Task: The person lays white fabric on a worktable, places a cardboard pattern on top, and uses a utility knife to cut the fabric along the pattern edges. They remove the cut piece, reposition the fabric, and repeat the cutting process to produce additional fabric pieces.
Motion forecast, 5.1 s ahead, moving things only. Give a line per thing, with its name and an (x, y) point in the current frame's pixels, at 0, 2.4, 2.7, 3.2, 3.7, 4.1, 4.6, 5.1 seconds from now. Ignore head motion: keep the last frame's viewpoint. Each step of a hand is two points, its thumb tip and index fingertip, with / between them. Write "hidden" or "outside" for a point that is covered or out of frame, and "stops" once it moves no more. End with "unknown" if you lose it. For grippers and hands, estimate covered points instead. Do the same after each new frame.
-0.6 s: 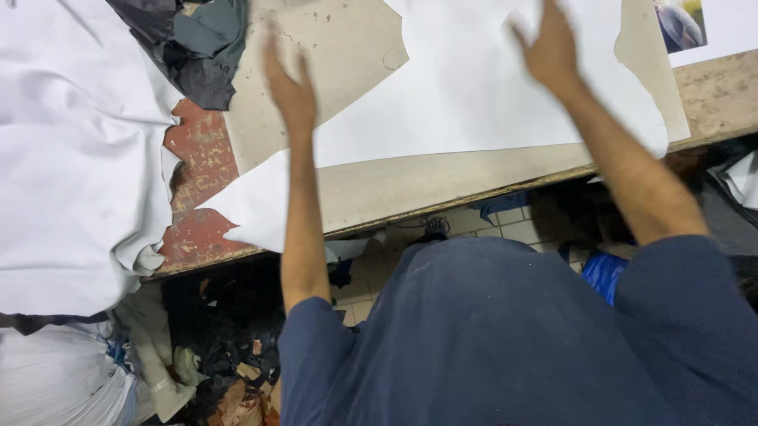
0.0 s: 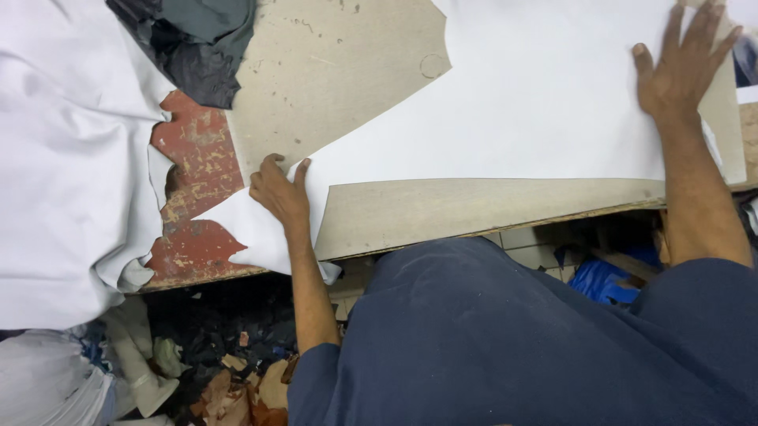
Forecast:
beige cardboard pattern: hidden (457, 79) (455, 85) (451, 92) (463, 92) (530, 76) (482, 87) (457, 91)
left hand: (306, 164)/(283, 161) (341, 159)/(323, 157) (341, 163)/(320, 160) (345, 169)/(324, 163) (350, 167)/(330, 162) (434, 166)/(429, 157) (372, 166)/(358, 163) (346, 164)/(323, 155)
right hand: (628, 49)/(681, 5) (466, 47)/(458, 15) (612, 100)/(626, 77) (570, 105)/(597, 69) (582, 95)/(610, 61) (595, 98)/(625, 65) (602, 95)/(630, 58) (589, 93)/(631, 48)

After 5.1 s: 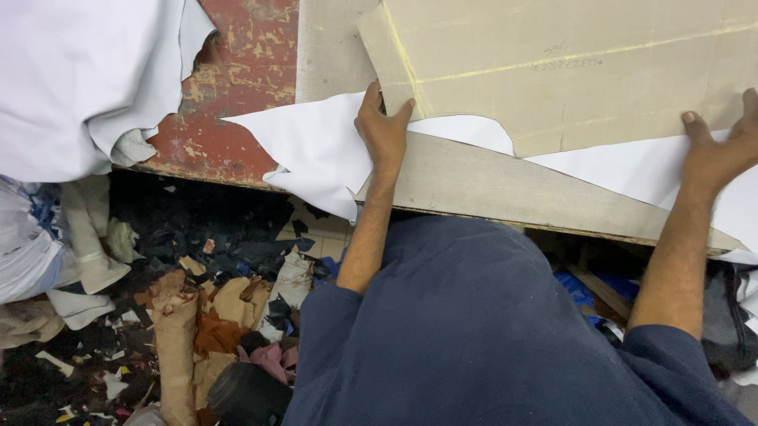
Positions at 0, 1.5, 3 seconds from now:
right hand: (682, 119)/(753, 87) (608, 125)/(654, 99) (658, 47)/(726, 15)

